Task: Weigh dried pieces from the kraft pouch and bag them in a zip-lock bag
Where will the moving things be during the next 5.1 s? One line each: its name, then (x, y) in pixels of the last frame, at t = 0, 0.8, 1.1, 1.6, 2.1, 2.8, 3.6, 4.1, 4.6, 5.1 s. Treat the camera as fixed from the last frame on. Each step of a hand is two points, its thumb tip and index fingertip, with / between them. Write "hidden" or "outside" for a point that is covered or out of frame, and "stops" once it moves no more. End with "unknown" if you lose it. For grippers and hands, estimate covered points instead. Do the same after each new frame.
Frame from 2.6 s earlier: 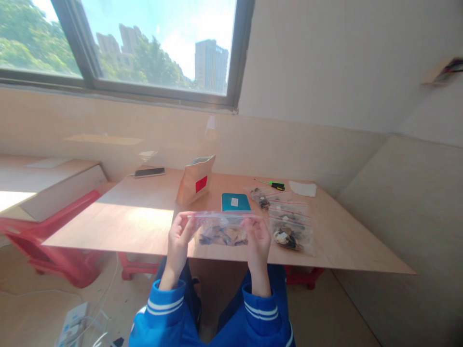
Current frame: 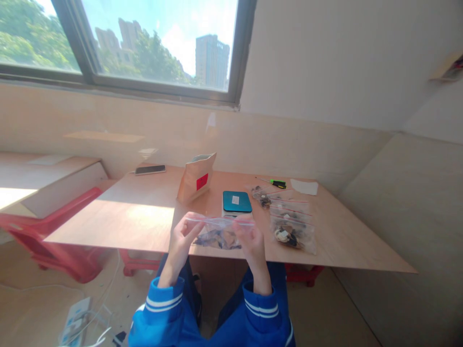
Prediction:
left hand: (203, 221)/(204, 222) (203, 220)/(203, 221) (205, 224)/(207, 221) (206, 222)/(205, 224) (208, 222)/(207, 225) (211, 222)/(209, 222) (211, 226)/(210, 224) (213, 225)/(210, 224) (212, 224)/(210, 224) (217, 227)/(214, 226)
right hand: (235, 223)/(235, 223) (235, 224)/(235, 223) (237, 222)/(237, 224) (236, 223)/(235, 226) (230, 226)/(228, 225) (230, 223)/(230, 225) (226, 227)/(224, 226) stops

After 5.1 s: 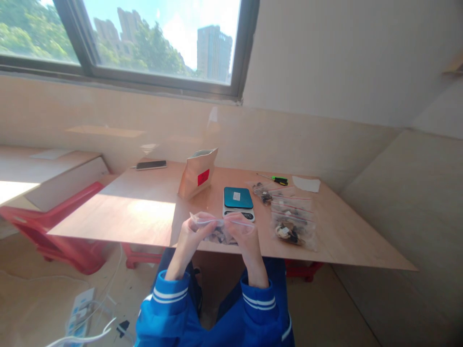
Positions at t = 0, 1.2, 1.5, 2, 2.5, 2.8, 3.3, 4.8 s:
clear zip-lock bag of dried pieces: (219, 230) (219, 232) (219, 232) (221, 233) (218, 231) (220, 233) (216, 232) (289, 238)
left hand: (218, 222)/(215, 222) (214, 220)/(211, 221) (215, 221)/(211, 222) (218, 223)/(213, 225) (219, 224)/(216, 225) (223, 225)/(223, 226) (208, 215)/(214, 223) (190, 210)/(197, 213)
right hand: (225, 222)/(225, 222) (224, 220)/(222, 219) (227, 218)/(230, 209) (227, 222)/(224, 226) (222, 225)/(220, 223) (227, 220)/(225, 226) (224, 218)/(222, 223) (282, 230)/(289, 227)

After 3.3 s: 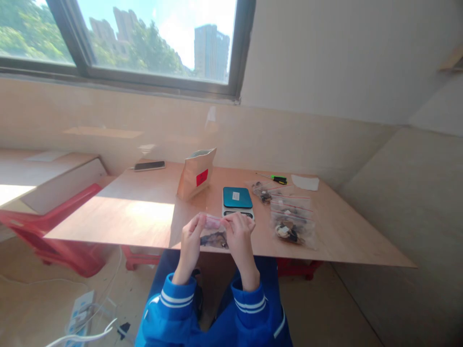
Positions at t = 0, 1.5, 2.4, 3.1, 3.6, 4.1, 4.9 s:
clear zip-lock bag of dried pieces: (216, 233) (288, 237) (285, 224) (285, 224) (285, 224) (285, 224) (274, 228)
kraft pouch with red label: (197, 174) (197, 174) (197, 174) (197, 174) (197, 174) (206, 180) (206, 193)
left hand: (206, 216)/(213, 224) (188, 212)/(197, 214) (170, 217)/(178, 219) (173, 216)/(180, 218) (175, 179)/(174, 175) (196, 172)/(198, 174) (188, 187)/(191, 187)
right hand: (223, 219)/(221, 224) (281, 229)/(289, 226) (274, 220)/(287, 217) unknown

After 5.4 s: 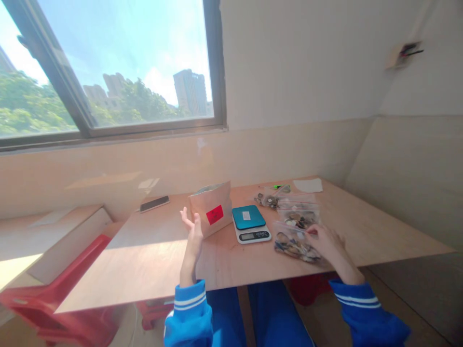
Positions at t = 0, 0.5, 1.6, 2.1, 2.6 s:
clear zip-lock bag of dried pieces: (297, 243) (235, 240) (233, 258) (246, 249) (237, 246)
left hand: (196, 212)/(185, 207) (223, 240)/(230, 244) (234, 250)/(235, 266) (223, 253)/(227, 272) (224, 240)/(228, 232)
right hand: (307, 234)/(306, 236) (245, 239)/(242, 241) (240, 246)/(239, 251) (266, 230)/(265, 234) (252, 232)/(250, 233)

